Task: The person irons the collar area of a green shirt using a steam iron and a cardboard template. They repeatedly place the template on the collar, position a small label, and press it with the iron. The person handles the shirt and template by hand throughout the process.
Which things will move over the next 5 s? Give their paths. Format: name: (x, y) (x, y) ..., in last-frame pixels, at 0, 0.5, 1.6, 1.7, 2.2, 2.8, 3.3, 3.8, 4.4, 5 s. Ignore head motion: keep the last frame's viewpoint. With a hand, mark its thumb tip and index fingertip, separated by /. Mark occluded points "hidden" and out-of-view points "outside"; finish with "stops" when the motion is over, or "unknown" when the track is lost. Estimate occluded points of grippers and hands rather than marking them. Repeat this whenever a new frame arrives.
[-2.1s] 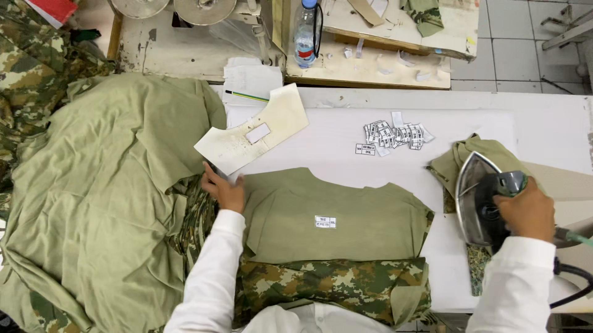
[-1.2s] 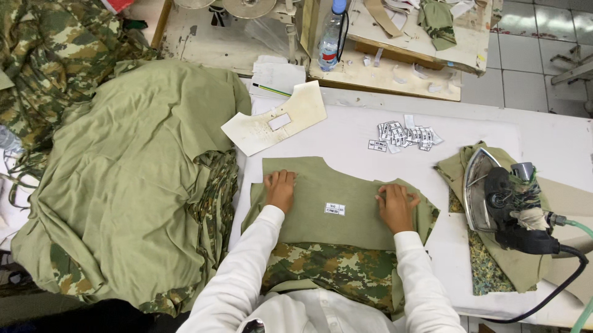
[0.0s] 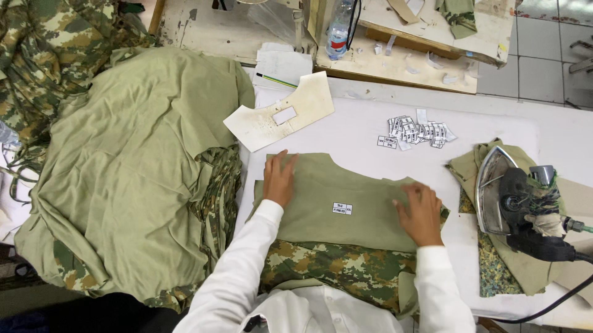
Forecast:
cardboard collar template: (283, 116) (283, 116) (283, 116) (283, 116) (283, 116) (284, 111) (369, 196) (350, 206) stops
green and camouflage shirt panel: (338, 266) (340, 266) (348, 214) (347, 214) (352, 209) (348, 219) stops
left hand: (290, 172)/(296, 157) (333, 292)/(337, 281) (303, 177)/(301, 158) (302, 175)/(304, 158) (324, 195)/(334, 180) (259, 126)/(236, 112) (321, 190)/(317, 175) (326, 205)/(326, 181) (330, 217)/(329, 190) (331, 216)/(327, 189)
right hand: (396, 205)/(400, 193) (398, 287)/(399, 285) (392, 197)/(391, 179) (391, 195)/(391, 179) (389, 205)/(387, 185) (341, 235)/(339, 213) (455, 222)/(476, 215) (374, 214)/(388, 194) (368, 216)/(388, 195) (367, 216)/(388, 195)

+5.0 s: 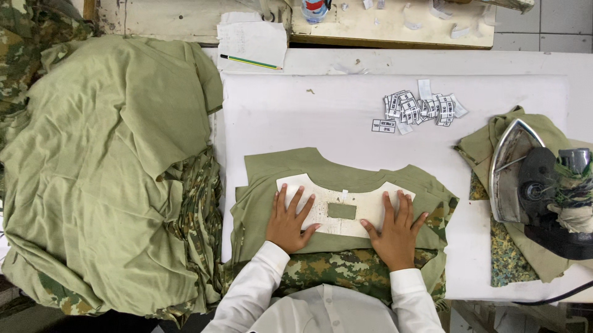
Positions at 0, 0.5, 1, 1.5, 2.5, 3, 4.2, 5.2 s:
cardboard collar template: (342, 211) (344, 214) (342, 217) (342, 218) (341, 220) (342, 219) (336, 223) (336, 223)
small white printed label: (384, 126) (384, 126) (384, 126) (384, 126) (384, 126) (384, 126) (367, 170) (339, 208)
left hand: (321, 226)/(314, 196) (322, 229)/(316, 199) (321, 230)/(315, 200) (319, 228)/(315, 201) (318, 229)/(314, 202) (318, 229)/(314, 202) (318, 237)/(321, 208) (319, 237)/(329, 214)

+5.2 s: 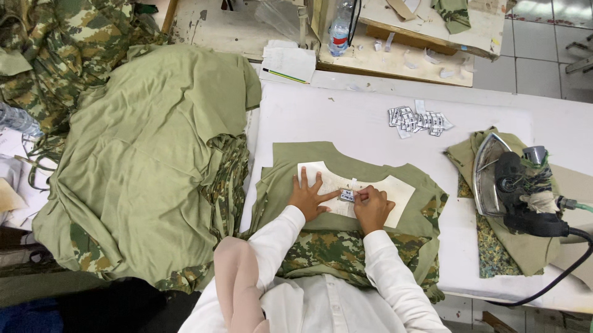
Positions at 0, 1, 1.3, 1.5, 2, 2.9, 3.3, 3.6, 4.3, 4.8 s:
steam iron: (513, 185) (504, 186) (407, 189) (375, 199) (373, 202) (367, 199) (367, 196) (374, 193) (507, 178) (512, 182)
cardboard collar template: (350, 196) (350, 196) (350, 196) (350, 196) (350, 196) (350, 196) (350, 196) (346, 185) (309, 121) (309, 121)
right hand: (356, 197)/(360, 197) (508, 169)/(531, 165) (415, 182)/(428, 169) (376, 192)/(384, 176) (368, 189)/(382, 186) (360, 179)/(377, 183) (361, 178)/(375, 182) (368, 181)/(394, 173) (521, 163)/(535, 146) (370, 286)/(378, 274)

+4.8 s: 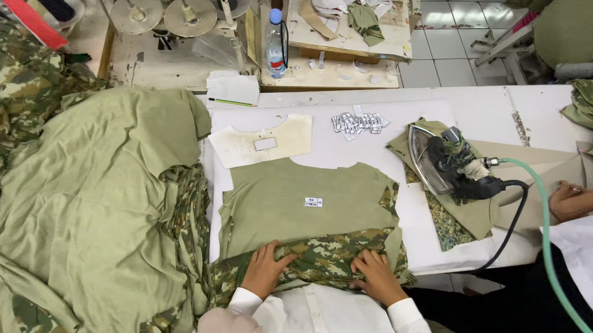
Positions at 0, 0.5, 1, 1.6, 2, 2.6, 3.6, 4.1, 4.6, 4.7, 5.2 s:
green and camouflage shirt panel: (315, 260) (318, 260) (323, 261) (320, 253) (318, 258) (341, 265) (323, 208) (320, 209) stops
left hand: (279, 269)/(294, 256) (301, 272)/(311, 263) (312, 267)/(318, 254) (301, 257)/(319, 239) (230, 255)/(234, 244) (258, 268)/(253, 267) (275, 185)/(261, 174) (272, 181)/(260, 162) (322, 204)/(326, 185) (314, 204)/(320, 187) (298, 187)/(294, 168)
right hand: (350, 289)/(355, 275) (358, 265)/(356, 262) (357, 245)/(358, 248) (407, 254)/(393, 242) (402, 262)/(403, 256) (436, 275)/(437, 264) (374, 167)/(368, 159) (351, 170)/(349, 164) (331, 187)/(325, 171) (331, 192)/(325, 176) (343, 172)/(349, 155)

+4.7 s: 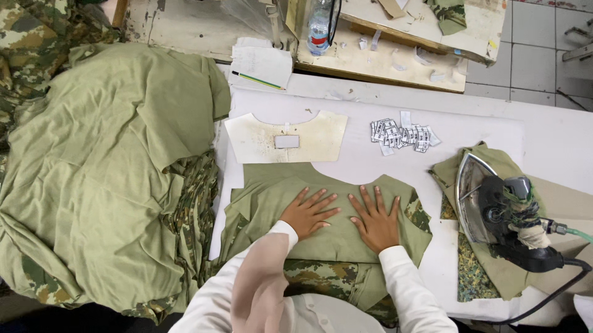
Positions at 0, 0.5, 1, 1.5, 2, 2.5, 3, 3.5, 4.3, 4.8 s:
cardboard collar template: (286, 142) (286, 142) (287, 142) (345, 218) (345, 207) (339, 206) stops
left hand: (330, 225)/(340, 207) (316, 202)/(315, 179) (273, 192)/(261, 172) (283, 205)/(257, 182) (303, 193)/(300, 175) (318, 218)/(307, 191) stops
right hand: (352, 217)/(349, 196) (371, 195)/(383, 175) (326, 146)/(347, 126) (395, 213)/(420, 194) (361, 201)/(375, 184) (357, 200)/(370, 185) (356, 196)/(369, 181) stops

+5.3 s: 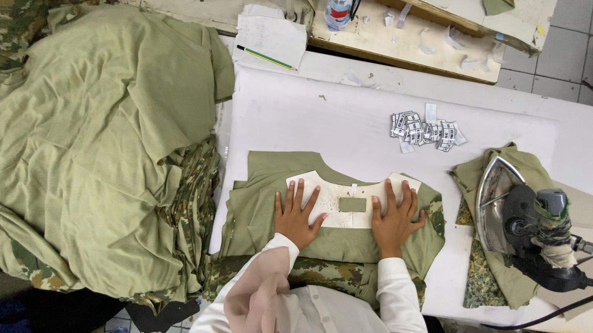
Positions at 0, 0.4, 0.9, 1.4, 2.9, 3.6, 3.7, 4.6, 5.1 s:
steam iron: (524, 222) (524, 222) (524, 222) (524, 222) (524, 222) (524, 222) (524, 222) (520, 223) (412, 215)
small white printed label: (406, 146) (406, 146) (406, 146) (406, 146) (412, 154) (350, 206) stops
left hand: (327, 216)/(319, 188) (329, 215)/(321, 188) (327, 217)/(318, 188) (327, 217)/(320, 188) (329, 225)/(336, 204) stops
right hand: (374, 197)/(387, 183) (374, 199)/(388, 184) (374, 199)/(387, 185) (374, 199)/(387, 185) (407, 165)/(416, 158) (355, 228)/(351, 212) (353, 229)/(351, 212) (537, 220)/(577, 200) (428, 220)/(443, 199)

